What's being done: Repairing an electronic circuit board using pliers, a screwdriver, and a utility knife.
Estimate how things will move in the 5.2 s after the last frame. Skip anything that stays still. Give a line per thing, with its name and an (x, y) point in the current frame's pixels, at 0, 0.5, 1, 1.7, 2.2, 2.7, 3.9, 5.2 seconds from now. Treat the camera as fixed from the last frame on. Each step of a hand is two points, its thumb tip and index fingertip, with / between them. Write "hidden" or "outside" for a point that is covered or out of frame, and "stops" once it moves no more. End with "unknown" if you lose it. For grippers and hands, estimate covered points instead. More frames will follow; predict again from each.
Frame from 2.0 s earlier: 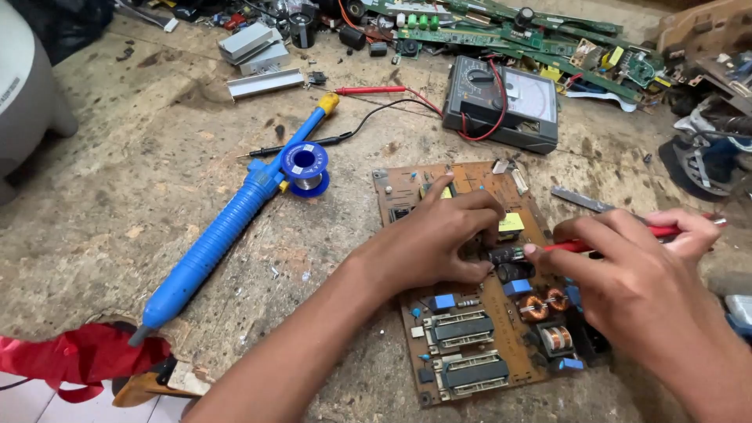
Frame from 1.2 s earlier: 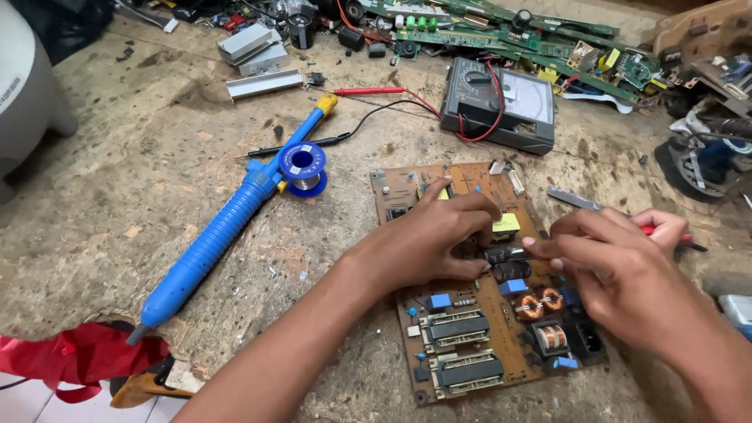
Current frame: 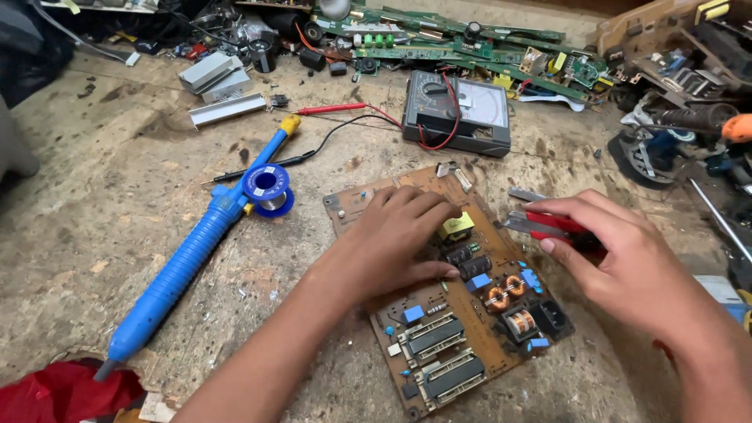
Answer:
brown circuit board: (447, 286) (421, 282) (446, 276) (443, 277) stops
red utility knife: (564, 227) (560, 285) (556, 252) (512, 251) (549, 252) (537, 220) stops
left hand: (459, 278)/(458, 213) (444, 270)/(436, 213) (460, 247)/(425, 220) (451, 266)/(446, 230) (447, 260)/(444, 232) (434, 230)/(430, 217) (447, 267)/(436, 230) (486, 244)/(485, 209)
right hand: (548, 249)/(532, 210) (514, 307)/(546, 288) (541, 270)/(537, 249) (491, 267)/(490, 224) (538, 226)/(543, 181) (518, 231)/(554, 206) (523, 239)/(552, 238) (549, 215)/(562, 219)

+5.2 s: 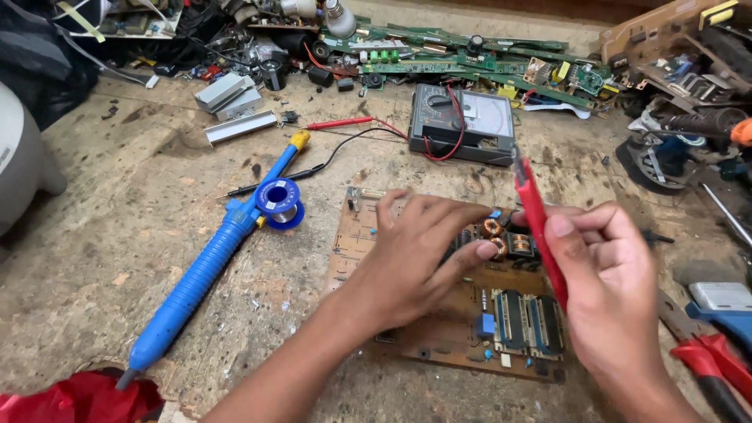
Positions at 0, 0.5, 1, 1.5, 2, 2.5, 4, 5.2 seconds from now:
red utility knife: (541, 229) (487, 251) (490, 260) (490, 268) (469, 270) (466, 270) (476, 272) (483, 273)
left hand: (490, 251)/(491, 217) (492, 232)/(508, 241) (497, 244)/(496, 270) (493, 245)/(516, 242) (480, 226)/(484, 270) (472, 223)/(491, 263) (481, 233)/(493, 271) (491, 244)/(500, 257)
right hand: (554, 222)/(568, 225) (498, 264)/(514, 292) (502, 273)/(493, 288) (493, 288)/(498, 288) (489, 285)/(498, 249) (491, 275)/(485, 240) (495, 261)/(502, 238) (504, 273)/(513, 245)

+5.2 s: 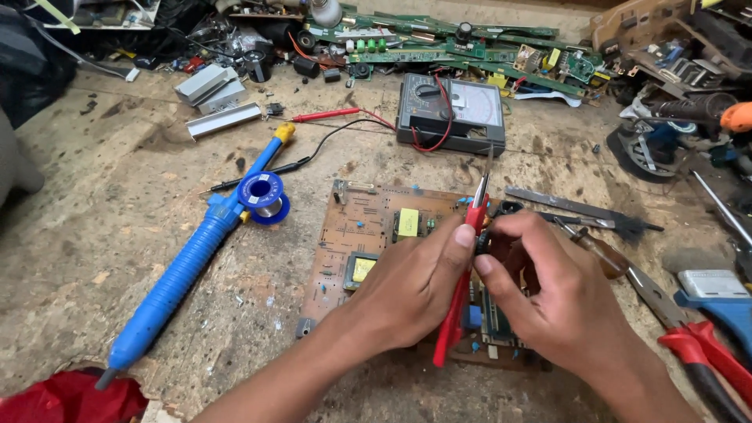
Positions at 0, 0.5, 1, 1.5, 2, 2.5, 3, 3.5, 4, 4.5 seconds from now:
brown circuit board: (423, 273) (423, 273) (431, 276) (439, 275) (440, 321) (457, 345) (454, 340) (454, 339) (455, 335) (462, 314)
red utility knife: (464, 264) (476, 263) (586, 190) (522, 246) (566, 235) (541, 279) (526, 291) (525, 290) (552, 259) (542, 259)
left hand: (469, 235)/(481, 248) (484, 244)/(474, 257) (450, 249)/(428, 228) (444, 270)/(435, 233) (437, 303)/(451, 280) (445, 370)/(461, 291) (436, 361)/(448, 296) (441, 365)/(449, 296) (454, 352)/(441, 280) (467, 309)/(434, 242)
right hand: (485, 264)/(494, 236) (489, 252)/(474, 228) (600, 206)/(606, 165) (510, 259)/(505, 236) (531, 243)/(529, 227) (494, 314)/(511, 303) (484, 321)/(507, 311) (485, 315)/(506, 309) (510, 268)/(521, 262) (528, 278)/(525, 249)

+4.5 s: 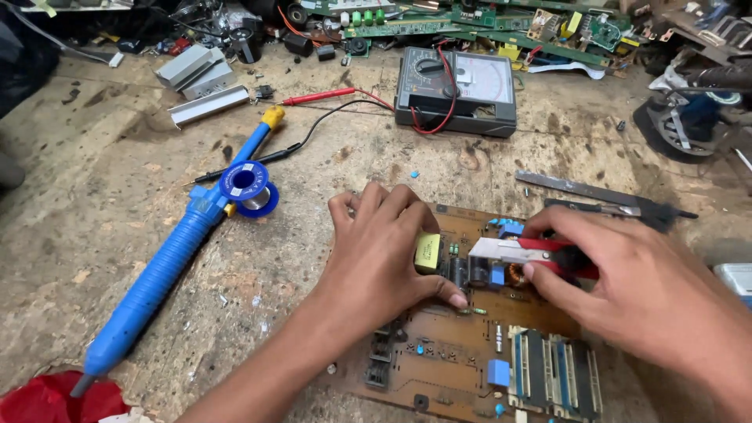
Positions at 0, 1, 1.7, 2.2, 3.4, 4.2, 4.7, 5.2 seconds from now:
brown circuit board: (461, 315) (453, 288) (444, 290) stops
red utility knife: (552, 254) (559, 266) (522, 300) (507, 301) (516, 311) (518, 311) (518, 310) (511, 305)
left hand: (467, 309)/(431, 234) (461, 281)/(450, 245) (462, 272)/(438, 231) (464, 271)/(437, 233) (461, 273)/(442, 233) (458, 270)/(442, 239) (459, 273)/(442, 233) (457, 271)/(439, 232)
right hand: (535, 275)/(533, 241) (531, 283)/(560, 234) (491, 317)/(506, 275) (486, 317)/(491, 263) (482, 315)/(481, 266) (484, 313)/(480, 265) (482, 312)/(481, 267) (483, 318)/(482, 275)

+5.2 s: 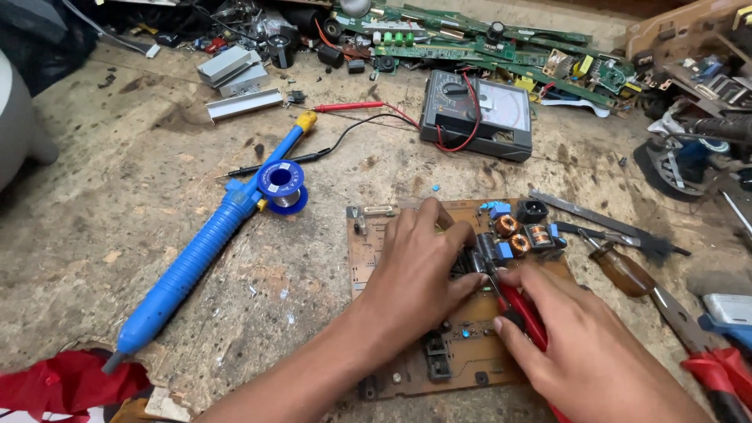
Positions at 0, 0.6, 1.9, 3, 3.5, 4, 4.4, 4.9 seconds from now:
red utility knife: (524, 315) (535, 322) (646, 252) (654, 259) stops
black and yellow screwdriver: hidden hidden hidden outside outside (716, 421) (550, 409) (545, 391)
left hand: (478, 279)/(463, 242) (482, 278)/(467, 243) (483, 254)/(464, 237) (478, 257)/(472, 247) (483, 257)/(474, 248) (472, 259)/(468, 250) (482, 258)/(479, 253) (475, 261)/(478, 253)
right hand: (501, 324)/(500, 284) (506, 316)/(500, 280) (685, 264)/(678, 247) outside outside outside outside/(607, 396) outside/(581, 386)

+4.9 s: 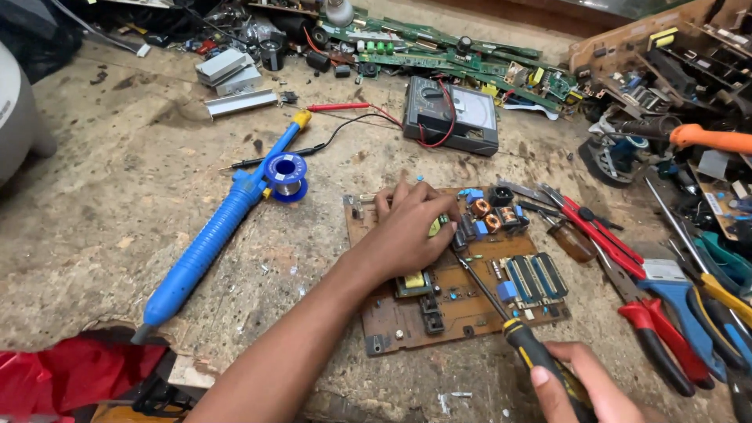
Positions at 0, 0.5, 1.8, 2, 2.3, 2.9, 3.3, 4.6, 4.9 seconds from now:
black and yellow screwdriver: (517, 331) (505, 331) (510, 329) (507, 332) (508, 324) (504, 330) (540, 308) (559, 269) (559, 275)
left hand: (456, 232)/(458, 226) (459, 227)/(453, 226) (460, 210)/(444, 214) (468, 236)/(452, 216) (470, 244)/(456, 219) (472, 247)/(452, 241) (463, 228)/(452, 225) (449, 220)/(455, 221) (445, 220)/(451, 221)
right hand: (525, 370)/(545, 324) (500, 377)/(519, 333) (502, 379)/(509, 337) (497, 379)/(503, 340) (495, 372)/(497, 330) (499, 373)/(500, 335) (545, 339)/(535, 301) (579, 288)/(573, 274) (578, 284)/(579, 290)

